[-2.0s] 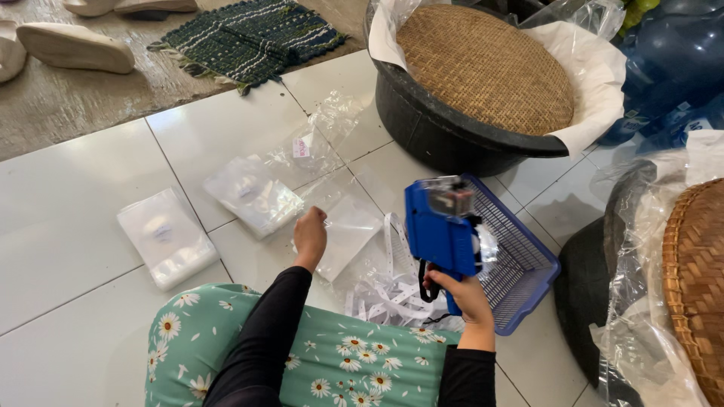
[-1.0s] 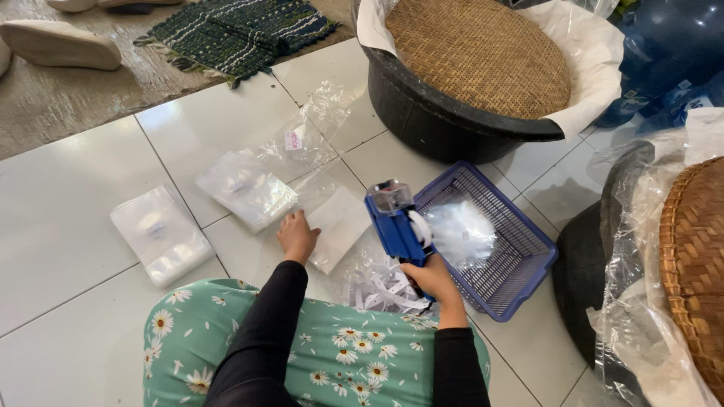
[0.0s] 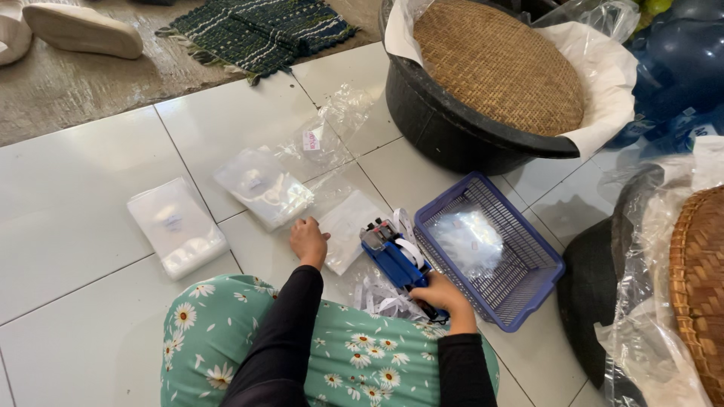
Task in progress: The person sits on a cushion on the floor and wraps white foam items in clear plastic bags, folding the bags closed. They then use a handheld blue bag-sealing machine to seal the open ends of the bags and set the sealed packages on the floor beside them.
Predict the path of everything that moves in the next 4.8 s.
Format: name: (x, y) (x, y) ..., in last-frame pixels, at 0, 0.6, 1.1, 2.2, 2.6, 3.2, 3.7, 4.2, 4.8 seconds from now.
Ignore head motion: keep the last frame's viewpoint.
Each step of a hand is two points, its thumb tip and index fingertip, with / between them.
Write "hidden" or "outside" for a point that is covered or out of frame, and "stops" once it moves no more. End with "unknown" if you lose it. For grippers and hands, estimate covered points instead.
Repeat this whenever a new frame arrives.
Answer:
blue handheld label gun: (396, 258) (421, 239) (416, 239) (439, 238) (395, 244) (373, 246) (408, 253) (435, 236) (453, 235)
clear plastic bag: (347, 230) (347, 230) (340, 207) (397, 231) (473, 241) (473, 241) (473, 241) (473, 241) hidden
clear plastic bag: hidden hidden hidden (341, 232) (341, 232) (341, 232) (343, 210) (374, 220) (423, 230)
left hand: (328, 233)/(316, 224) (319, 211)/(308, 212) (317, 226)/(310, 220) (389, 205)/(383, 189) (329, 239)/(323, 215) (332, 239)/(326, 218) (329, 220)/(324, 222) (361, 199)/(362, 201) (360, 231)/(353, 207)
right hand: (414, 294)/(416, 291) (423, 279)/(423, 273) (419, 279)/(420, 274) (434, 280)/(430, 270) (403, 279)/(408, 281) (389, 282)/(393, 281) (417, 289)/(419, 283) (431, 282)/(427, 270) (441, 279)/(437, 267)

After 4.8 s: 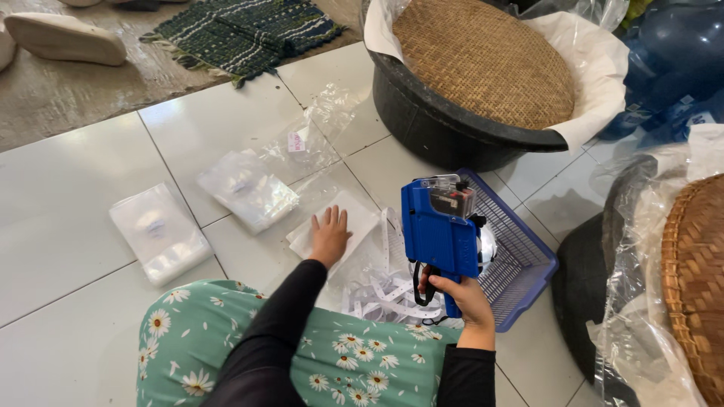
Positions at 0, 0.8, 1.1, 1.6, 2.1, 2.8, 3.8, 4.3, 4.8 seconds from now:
blue handheld label gun: (442, 234) (369, 242) (366, 243) (391, 263) (440, 241) (395, 237) (380, 261) (397, 244) (440, 233)
clear plastic bag: (411, 229) (462, 238) (462, 238) (462, 238) hidden hidden hidden hidden hidden
clear plastic bag: (343, 231) (343, 231) (343, 231) (339, 226) (401, 211) (462, 238) (462, 238) (462, 238) hidden
clear plastic bag: hidden hidden hidden hidden (331, 231) (331, 231) (331, 231) (328, 213) (400, 232)
left hand: (353, 232)/(345, 208) (321, 233)/(311, 221) (321, 233)/(312, 223) (319, 228)/(312, 223) (381, 199)/(380, 202) (316, 235)/(304, 222) (322, 243)/(309, 227) (304, 221)/(305, 222) (390, 207)/(383, 210)
right hand: (431, 279)/(427, 267) (376, 280)/(379, 283) (378, 280)/(384, 283) (404, 302)/(410, 304) (424, 286)/(417, 276) (396, 278)/(396, 277) (398, 296)/(403, 290) (404, 283)/(407, 273) (425, 281)/(421, 268)

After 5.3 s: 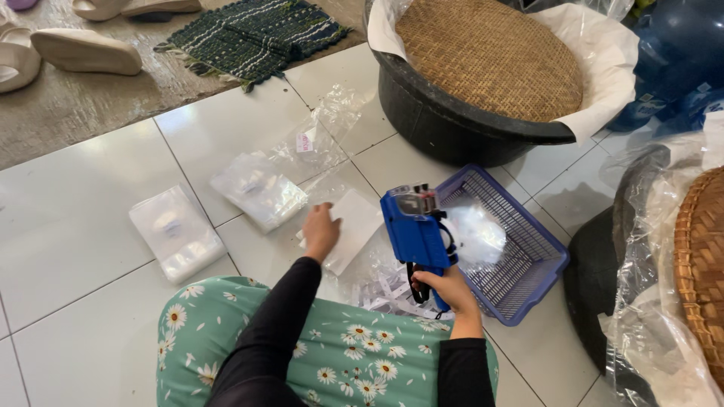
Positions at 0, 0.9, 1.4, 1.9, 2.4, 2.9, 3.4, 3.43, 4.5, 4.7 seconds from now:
blue handheld label gun: (416, 234) (386, 249) (412, 246) (432, 233) (401, 234) (377, 239) (394, 258) (396, 258) (422, 232) (424, 230)
clear plastic bag: (351, 228) (351, 228) (340, 212) (426, 198) (473, 235) stops
clear plastic bag: hidden hidden hidden (339, 230) (339, 230) (339, 230) (339, 230) (339, 230) (336, 207) (343, 203)
left hand: (341, 221)/(331, 204) (327, 239)/(321, 224) (326, 225)/(325, 226) (395, 200)/(393, 199) (329, 230)/(320, 214) (326, 236)/(321, 224) (324, 239)/(314, 229) (323, 239)/(313, 230) (317, 224)/(311, 215) (312, 219)/(316, 219)
right hand: (417, 274)/(416, 266) (406, 284)/(408, 281) (422, 283)/(423, 273) (429, 279)/(424, 267) (406, 273)/(407, 270) (397, 275)/(400, 273) (416, 293)/(420, 287) (418, 294)/(421, 288) (423, 276)/(422, 266) (423, 274)/(422, 264)

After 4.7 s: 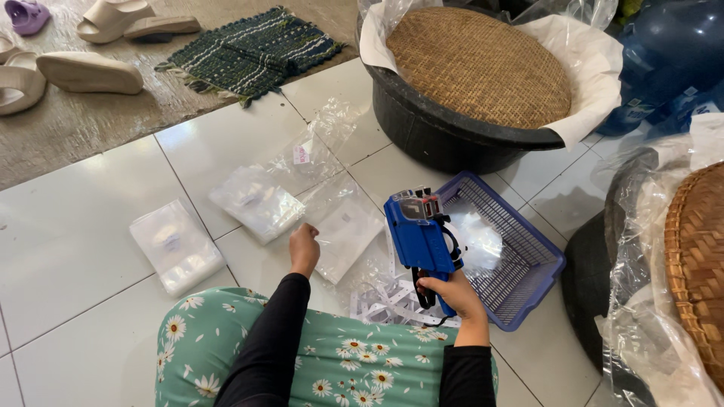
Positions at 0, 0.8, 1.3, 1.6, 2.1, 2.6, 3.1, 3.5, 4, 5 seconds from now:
blue handheld label gun: (421, 237) (436, 237) (387, 244) (372, 248) (386, 264) (425, 238) (430, 240) (405, 241) (418, 241) (391, 248)
clear plastic bag: (340, 213) (422, 231) (468, 241) (468, 241) (468, 241) hidden hidden hidden hidden hidden
clear plastic bag: hidden (337, 240) (337, 240) (337, 240) (337, 240) (357, 224) (415, 225) (469, 240) hidden hidden
clear plastic bag: hidden hidden hidden hidden hidden hidden (339, 239) (339, 239) (404, 170) (468, 240)
left hand: (311, 230)/(315, 229) (404, 223)/(399, 206) (324, 246)/(313, 230) (325, 245)/(319, 231) (325, 246)/(317, 233) (347, 220)/(348, 223) (397, 213)/(394, 201) (357, 244)/(345, 228) (374, 201)/(373, 199) (328, 240)/(315, 222)
right hand: (421, 281)/(420, 272) (434, 280)/(432, 270) (396, 281)/(404, 279) (390, 283)/(396, 278) (407, 300)/(410, 298) (422, 281)/(418, 273) (428, 285)/(425, 276) (410, 285)/(407, 275) (416, 290)/(408, 276) (401, 286)/(404, 283)

